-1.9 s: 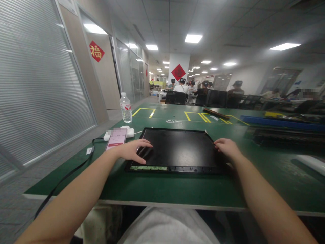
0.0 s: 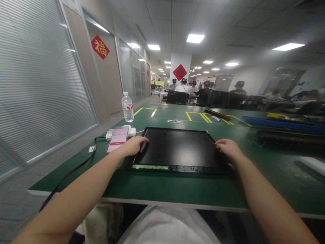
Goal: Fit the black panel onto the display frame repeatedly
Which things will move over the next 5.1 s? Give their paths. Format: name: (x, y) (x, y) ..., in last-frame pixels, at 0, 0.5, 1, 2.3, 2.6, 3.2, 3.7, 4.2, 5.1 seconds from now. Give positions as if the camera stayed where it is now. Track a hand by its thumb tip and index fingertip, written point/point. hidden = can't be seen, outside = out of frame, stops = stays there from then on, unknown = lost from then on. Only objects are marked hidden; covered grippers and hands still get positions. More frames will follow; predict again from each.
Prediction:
left hand: (139, 146)/(149, 142) (138, 146)/(143, 147) (138, 146)/(145, 147) (141, 143)/(146, 139) (141, 143)/(146, 139) (141, 143)/(147, 140) (141, 141)/(146, 140) (141, 143)/(147, 134) (145, 136)/(143, 131)

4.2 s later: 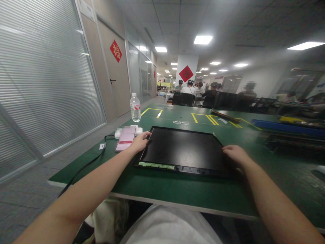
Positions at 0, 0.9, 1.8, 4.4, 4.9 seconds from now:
thin black rectangular panel: (184, 147) (183, 144) (182, 143) hidden (243, 135)
left hand: (147, 142)/(153, 134) (151, 136)/(149, 131) (154, 133)/(154, 131) (158, 145)/(157, 139) (159, 150)/(158, 143)

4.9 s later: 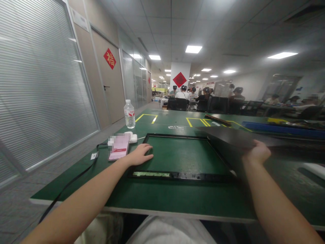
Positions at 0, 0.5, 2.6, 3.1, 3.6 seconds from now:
right hand: (253, 141)/(256, 141) (250, 144)/(255, 144) (240, 150)/(244, 148) stops

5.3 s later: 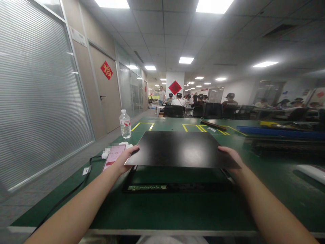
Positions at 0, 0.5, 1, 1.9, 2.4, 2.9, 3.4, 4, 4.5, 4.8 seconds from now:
thin black rectangular panel: (179, 147) (170, 150) (170, 151) (174, 154) (175, 155) (175, 157) stops
right hand: (217, 149)/(215, 149) (211, 157)/(208, 156) (212, 153)/(213, 152) (217, 156)/(216, 152) (218, 156)/(216, 153) (218, 157)/(216, 154) stops

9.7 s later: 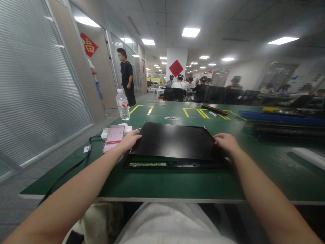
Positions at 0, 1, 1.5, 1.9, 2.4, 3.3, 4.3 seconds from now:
right hand: (216, 140)/(213, 138) (216, 140)/(213, 139) (217, 140)/(213, 138) (216, 140)/(212, 138) (216, 140)/(212, 138) (216, 141)/(212, 139) (211, 144)/(205, 140)

